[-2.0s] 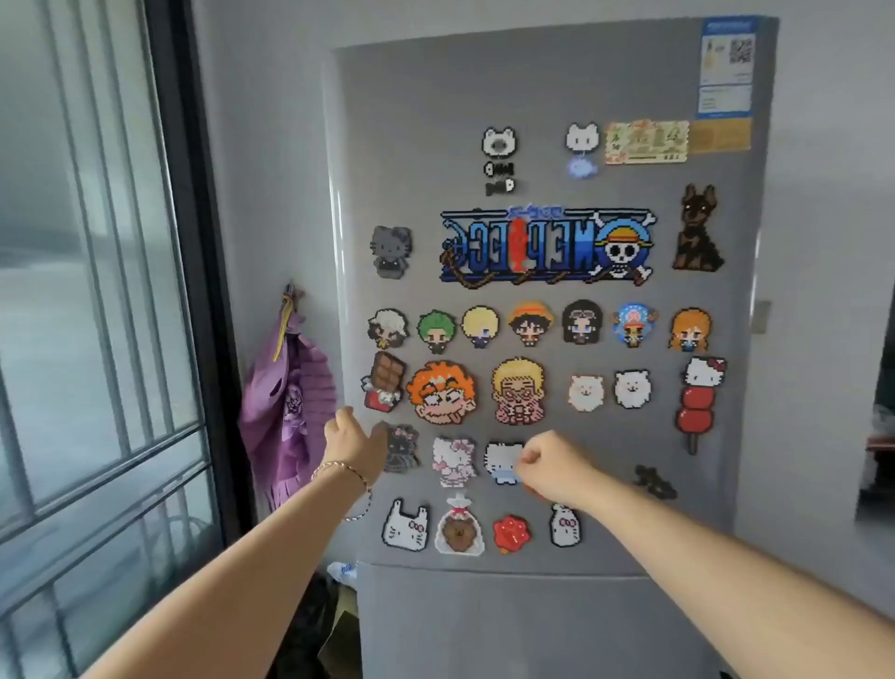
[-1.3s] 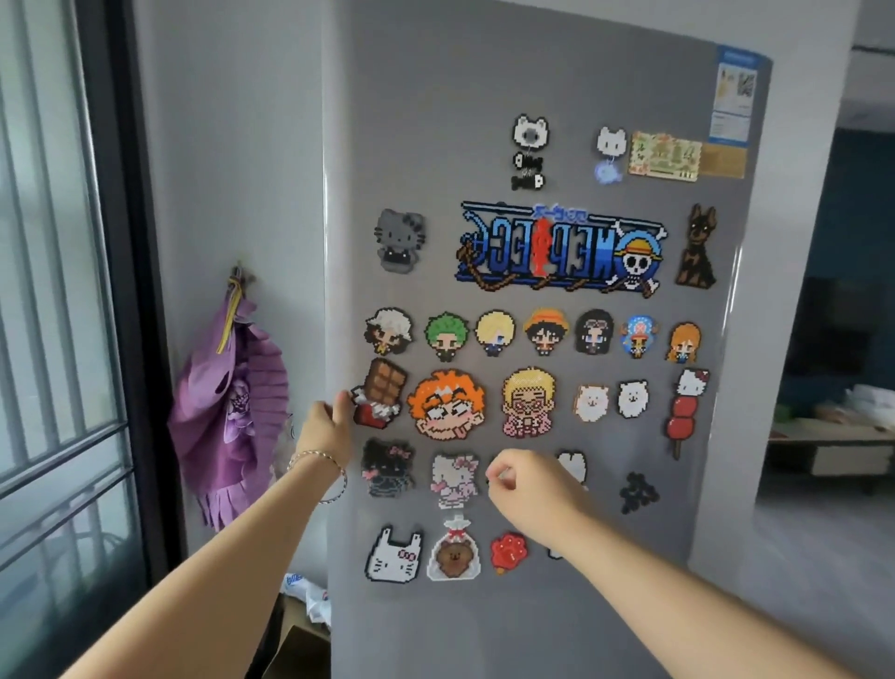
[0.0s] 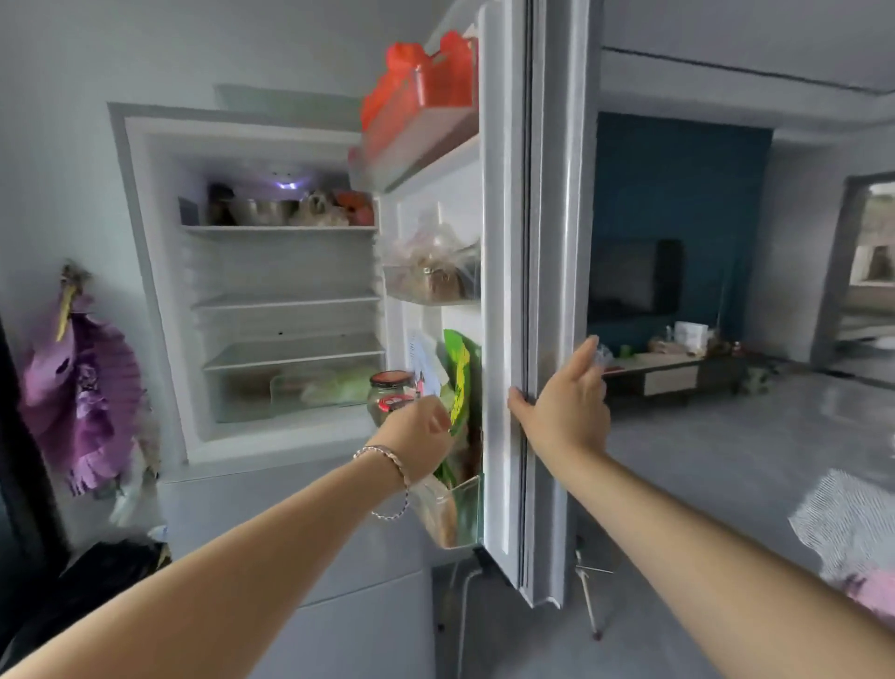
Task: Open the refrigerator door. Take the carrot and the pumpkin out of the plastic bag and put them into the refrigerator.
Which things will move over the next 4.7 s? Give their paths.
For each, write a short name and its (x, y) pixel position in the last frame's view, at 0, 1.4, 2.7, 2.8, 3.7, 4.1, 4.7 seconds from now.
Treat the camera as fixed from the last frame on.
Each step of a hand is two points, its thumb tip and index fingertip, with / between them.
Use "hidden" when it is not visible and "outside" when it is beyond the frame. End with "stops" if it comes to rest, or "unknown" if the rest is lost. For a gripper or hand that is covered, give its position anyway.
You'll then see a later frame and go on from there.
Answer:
gray refrigerator door with magnets: (482, 301) (621, 322) hidden hidden hidden hidden hidden
left hand: (438, 430)/(449, 429) outside unknown
right hand: (511, 381)/(596, 332) (447, 640)/(427, 632) unknown

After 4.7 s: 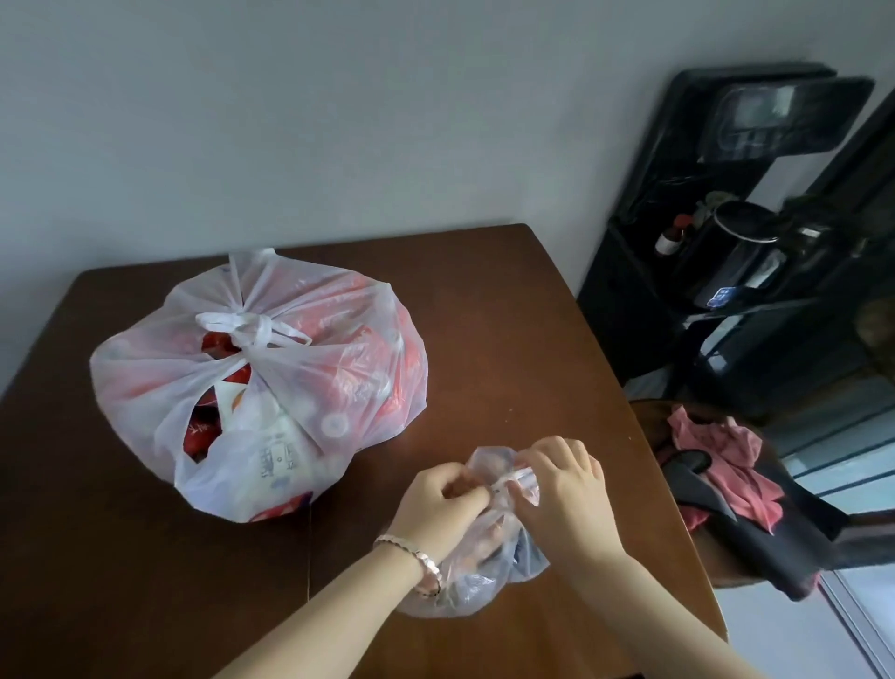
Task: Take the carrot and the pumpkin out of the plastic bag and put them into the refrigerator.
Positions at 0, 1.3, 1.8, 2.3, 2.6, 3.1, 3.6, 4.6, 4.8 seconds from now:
small translucent plastic bag: (482, 549) (470, 523) (473, 525) (480, 514) (484, 507) stops
plastic-wrapped carrots: (482, 543) (482, 543) (444, 500) (445, 493) (471, 459) (385, 435) (342, 417) (471, 252) (560, 292)
wrapped cut pumpkin half with pale flesh: hidden hidden hidden (426, 557) (426, 557) (426, 557) (415, 547) (626, 322) (731, 383)
left hand: (493, 485)/(490, 499) (392, 466)/(390, 491) (420, 454)/(390, 472) unknown
right hand: (506, 510)/(511, 488) (599, 418)/(606, 436) (470, 460)/(438, 467) (494, 500)/(469, 448) (494, 468)/(488, 427) (492, 449)/(484, 438) (421, 549)/(436, 487) (602, 331)/(620, 322) (694, 378)/(729, 369)

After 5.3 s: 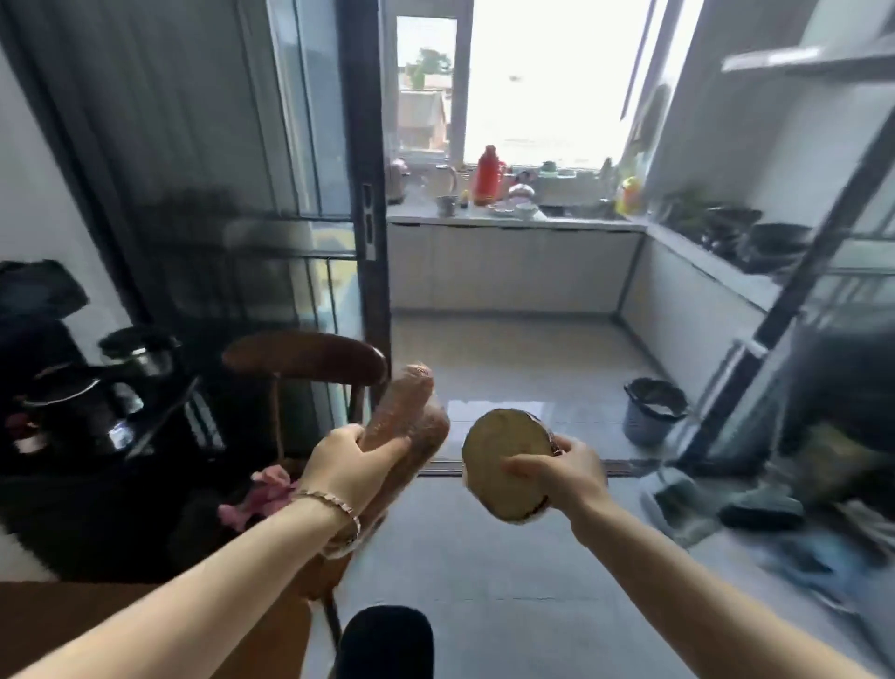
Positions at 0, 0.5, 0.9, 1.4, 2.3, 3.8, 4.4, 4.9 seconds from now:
plastic-wrapped carrots: (399, 441) outside outside outside outside outside outside outside
wrapped cut pumpkin half with pale flesh: (509, 465) outside outside outside outside outside outside outside
left hand: (412, 428)/(390, 451) outside outside outside outside outside outside outside
right hand: (498, 468)/(513, 449) outside outside outside outside outside outside outside

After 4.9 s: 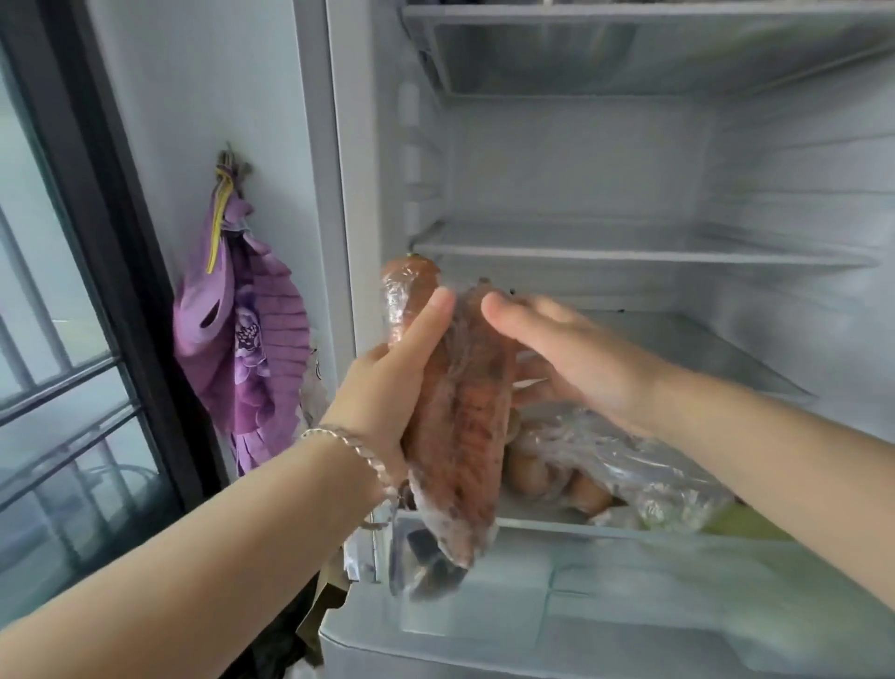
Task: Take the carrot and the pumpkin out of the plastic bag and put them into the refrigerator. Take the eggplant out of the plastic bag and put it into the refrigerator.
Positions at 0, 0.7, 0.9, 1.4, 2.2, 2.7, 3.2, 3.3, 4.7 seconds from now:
plastic-wrapped carrots: (454, 413) outside outside outside outside hidden hidden hidden hidden
left hand: (480, 288)/(478, 339) outside outside/(470, 39) outside/(465, 34) (245, 226)/(276, 280) unknown
right hand: (481, 318)/(452, 329) outside outside (562, 27)/outside (453, 275)/(446, 310) unknown

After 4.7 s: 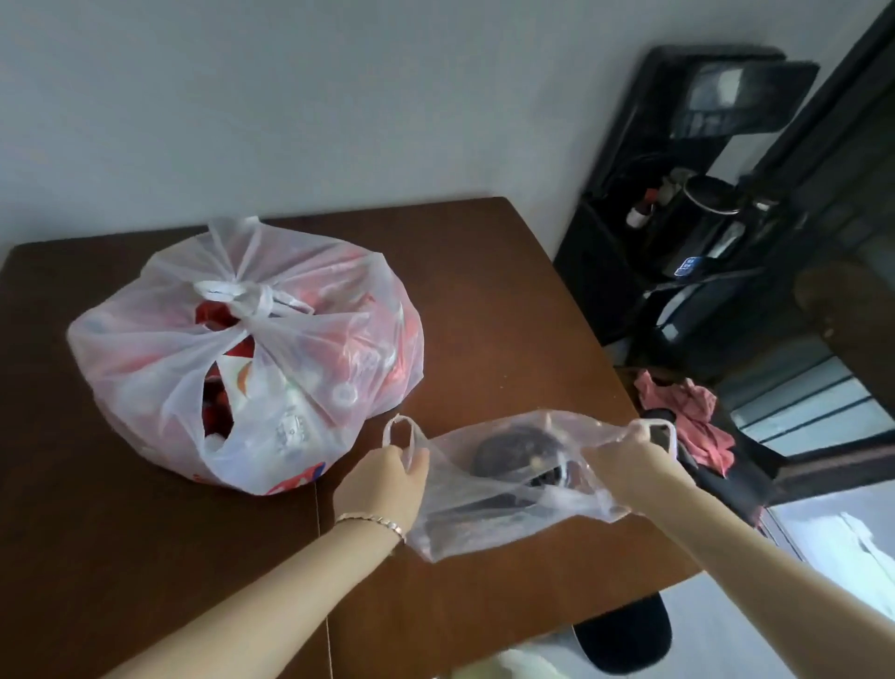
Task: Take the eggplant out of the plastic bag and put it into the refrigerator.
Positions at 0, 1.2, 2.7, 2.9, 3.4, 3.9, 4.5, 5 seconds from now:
small translucent plastic bag: (503, 483) (494, 477) (534, 398) (534, 398) (534, 398) (534, 398) (534, 398) hidden
round dark eggplant: (520, 466) (520, 466) (533, 352) (477, 358) (153, 279) (100, 332) (374, 339) outside
white paper packet: (266, 413) (266, 413) (266, 413) (266, 413) (266, 413) (268, 403) (600, 465) hidden
left hand: (424, 441)/(405, 462) (467, 515)/(489, 419) (530, 284)/(487, 287) (485, 293)/(464, 312) (122, 207)/(100, 180) (42, 270)/(64, 247) (356, 300)/(394, 261) unknown
right hand: (591, 485)/(601, 441) (581, 455)/(543, 388) (572, 353)/(534, 278) (502, 365)/(475, 278) (265, 338)/(256, 344) (256, 359)/(270, 390) (634, 373)/(610, 420) unknown

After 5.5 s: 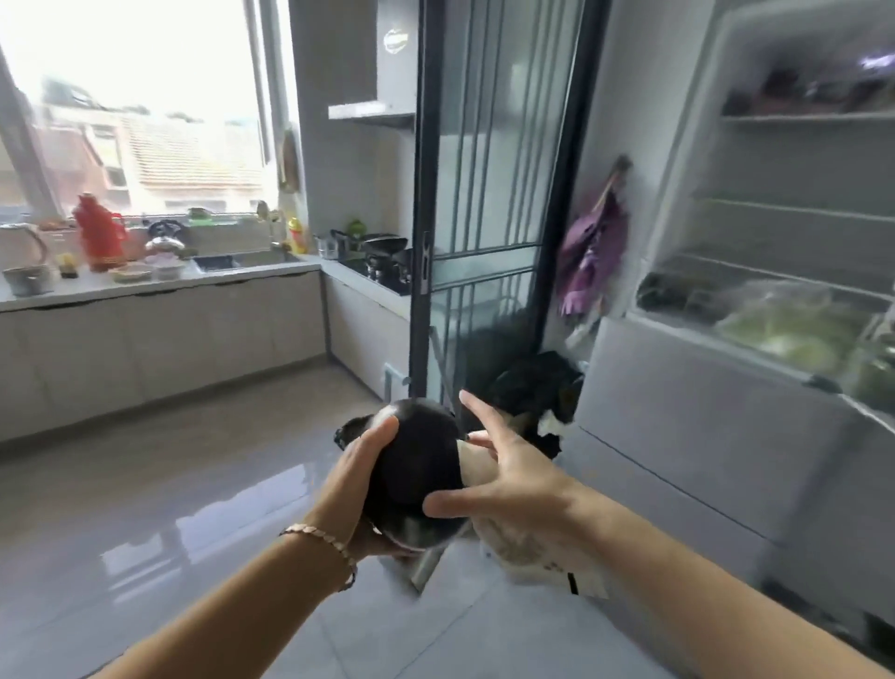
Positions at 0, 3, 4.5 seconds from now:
round dark eggplant: (415, 473) (706, 300) hidden
white paper packet: (524, 539) (751, 282) (785, 296)
clear crisper drawer: (748, 325) (748, 325) (749, 300)
left hand: (408, 413)/(428, 440) (682, 293)/(687, 295) (758, 276)/(769, 250)
right hand: (417, 509)/(450, 385) (702, 263)/(721, 257) (760, 266)/(784, 263)

